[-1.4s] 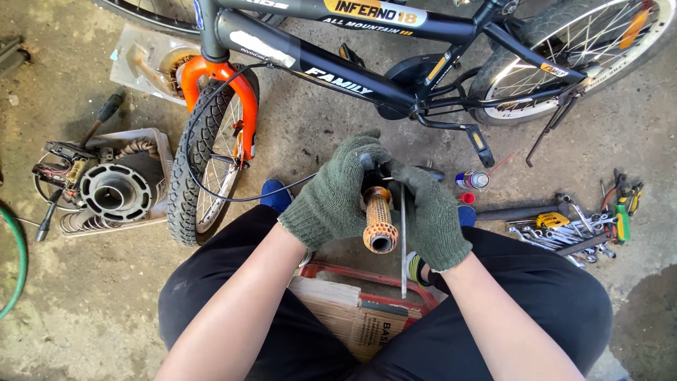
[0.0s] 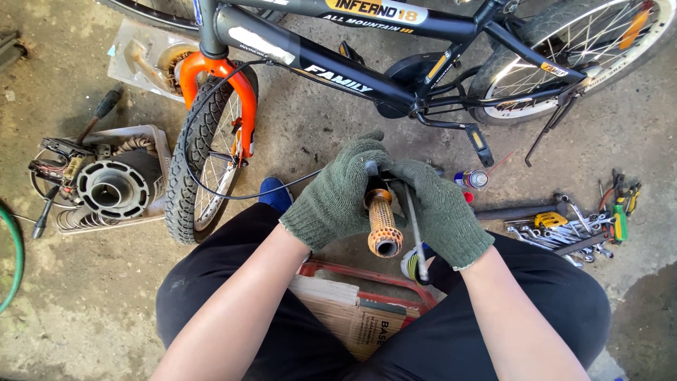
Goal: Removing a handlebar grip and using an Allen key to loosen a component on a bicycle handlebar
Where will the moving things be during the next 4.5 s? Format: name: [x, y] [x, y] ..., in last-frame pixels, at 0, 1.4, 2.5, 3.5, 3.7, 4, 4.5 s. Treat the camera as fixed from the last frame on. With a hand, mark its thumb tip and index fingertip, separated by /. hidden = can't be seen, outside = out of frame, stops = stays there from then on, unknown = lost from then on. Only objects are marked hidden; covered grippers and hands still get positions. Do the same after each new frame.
long silver Allen key: [415, 228] [433, 218] [413, 215] [412, 121] [434, 118] [443, 149] [430, 190]
left hand: [390, 204]/[389, 154] [402, 188]/[395, 151] [401, 197]/[399, 164] [401, 194]/[397, 158] [399, 193]/[393, 156] [397, 193]/[389, 153] [405, 183]/[391, 145]
right hand: [400, 199]/[389, 168] [396, 196]/[392, 171] [406, 197]/[395, 174] [404, 159]/[404, 159] [408, 164]/[403, 174] [397, 174]/[393, 167] [398, 182]/[393, 169]

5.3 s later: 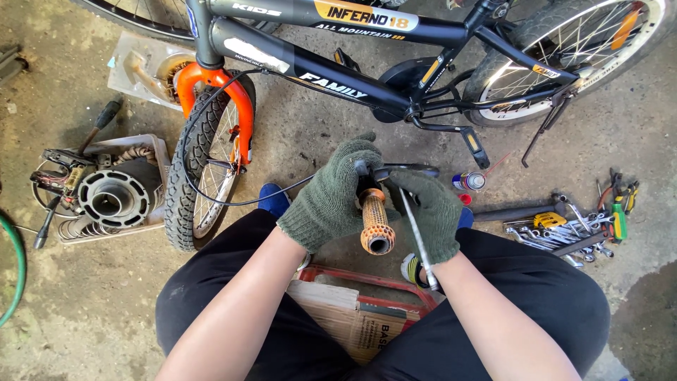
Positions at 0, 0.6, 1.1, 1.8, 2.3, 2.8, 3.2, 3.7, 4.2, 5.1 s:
long silver Allen key: [416, 231] [400, 232] [403, 126] [431, 123] [448, 205] [431, 217] [410, 224] [399, 232] [398, 228] [411, 228]
black handlebar with orange grip and brake lever: [371, 195] [372, 197] [377, 206] [379, 207] [374, 196] [373, 195] [371, 191] stops
left hand: [383, 202]/[382, 161] [395, 180]/[389, 146] [400, 200]/[397, 164] [402, 202]/[400, 171] [396, 193]/[391, 156] [393, 190]/[384, 153] [393, 187]/[381, 148] [393, 179]/[376, 140] [384, 196]/[369, 155] [385, 195]/[381, 159]
right hand: [393, 186]/[399, 169] [398, 200]/[389, 177] [395, 183]/[403, 196] [408, 166]/[405, 172] [392, 181]/[395, 168] [379, 202]/[390, 172] [390, 199]/[394, 170] [385, 208]/[389, 171] [383, 208]/[387, 169] [397, 186]/[381, 161]

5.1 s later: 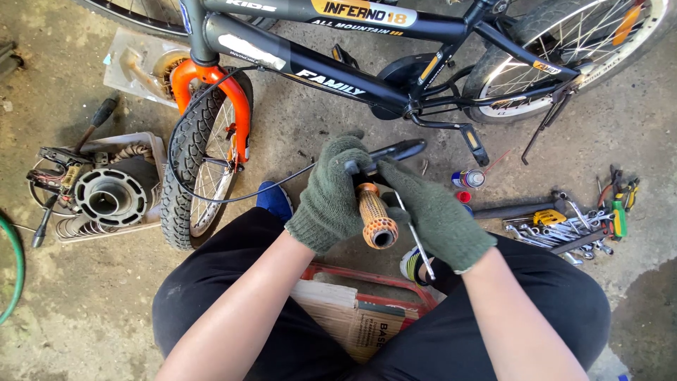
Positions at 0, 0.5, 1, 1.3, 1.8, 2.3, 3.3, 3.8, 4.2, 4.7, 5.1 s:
long silver Allen key: [411, 228] [393, 137] [437, 111] [440, 111] [470, 147] [496, 137] [433, 132] [423, 137] [425, 131] [430, 132] [439, 189]
black handlebar with orange grip and brake lever: [367, 188] [381, 212] [386, 220] [383, 208] [376, 199] [365, 177] [376, 179] [373, 172] stops
left hand: [386, 195]/[382, 158] [395, 213]/[398, 185] [385, 239]/[397, 185] [407, 209]/[400, 167] [398, 192]/[389, 148] [366, 194]/[367, 134] [396, 154]/[389, 112] [385, 160]/[383, 95] [394, 163]/[393, 122] [396, 170]/[389, 122] [390, 170]/[387, 127]
right hand: [398, 185]/[382, 160] [387, 169]/[389, 202] [403, 145]/[407, 154] [421, 134]/[404, 140] [405, 168]/[405, 163] [431, 157]/[422, 148] [402, 131]/[404, 137] [396, 131]/[402, 130] [398, 126]/[402, 130] [399, 128]/[393, 139] [413, 164]/[399, 138]

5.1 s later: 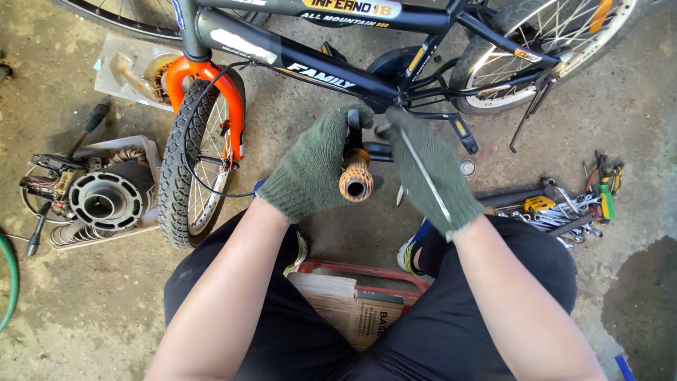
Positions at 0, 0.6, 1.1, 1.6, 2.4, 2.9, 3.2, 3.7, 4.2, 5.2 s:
long silver Allen key: [423, 173] [409, 198] [405, 199] [393, 211] [388, 219] [391, 220] [390, 212] [381, 221] [393, 213] [389, 129]
black handlebar with orange grip and brake lever: [358, 157] [360, 165] [357, 167] [355, 167] [363, 171] [362, 171] [361, 171] [362, 171] [359, 181] [362, 181]
left hand: [375, 155]/[370, 113] [376, 162]/[372, 113] [375, 187]/[361, 128] [378, 185]/[358, 131] [384, 196]/[364, 138] [396, 204]/[369, 137] [396, 205]/[369, 135] [409, 199]/[371, 125] [367, 202]/[364, 138] [375, 189]/[362, 126]
right hand: [398, 149]/[383, 125] [380, 173]/[373, 141] [381, 172]/[369, 140] [373, 184]/[370, 145] [371, 184]/[372, 149] [367, 184]/[366, 146] [380, 180]/[369, 154] [381, 191]/[378, 156] [381, 183]/[374, 161] [381, 168]/[386, 166]

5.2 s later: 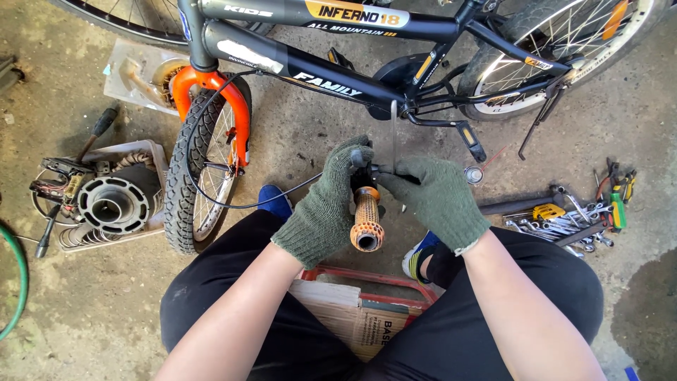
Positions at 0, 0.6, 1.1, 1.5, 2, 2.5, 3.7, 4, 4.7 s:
long silver Allen key: [394, 140] [392, 118] [422, 111] [431, 201] [408, 228] [421, 191] [481, 163] [444, 208] [419, 230]
left hand: [379, 202]/[367, 137] [381, 205]/[370, 145] [369, 197]/[359, 139] [384, 193]/[369, 132] [370, 200]/[361, 145] [379, 198]/[367, 138] [389, 202]/[379, 148] [376, 203]/[380, 146] [379, 177]/[371, 132]
right hand: [385, 180]/[391, 177] [386, 163]/[396, 191] [397, 159]/[397, 168] [396, 185]/[388, 173] [387, 194]/[385, 169] [395, 184]/[391, 179] [398, 177]/[402, 167] [403, 191]/[401, 172] [398, 200]/[392, 175]

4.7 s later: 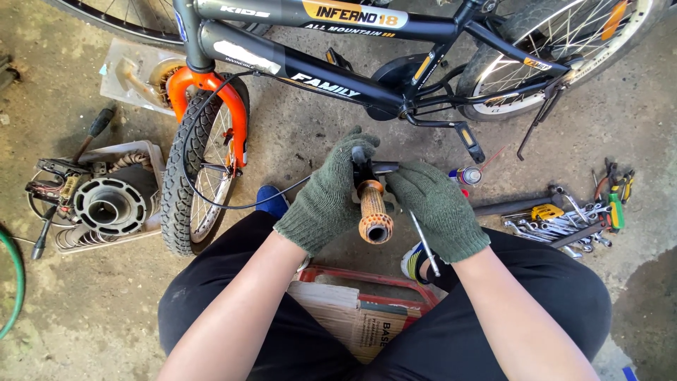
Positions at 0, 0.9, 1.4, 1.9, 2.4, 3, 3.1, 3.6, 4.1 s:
long silver Allen key: [419, 231] [410, 233] [401, 238] [402, 236] [383, 242] [393, 216] [404, 199] [389, 186] [406, 142]
left hand: [379, 178]/[371, 133] [383, 196]/[372, 147] [383, 191]/[370, 146] [398, 232]/[383, 147] [397, 206]/[386, 133] [393, 226]/[379, 199] [386, 229]/[380, 201] [382, 240]/[382, 213] [385, 233]/[381, 206]
right hand: [398, 201]/[392, 176] [385, 201]/[390, 171] [379, 221]/[382, 172] [389, 234]/[382, 176] [387, 212]/[390, 196] [393, 197]/[384, 174] [395, 193]/[388, 169] [392, 158]/[396, 172] [396, 189]/[387, 183]

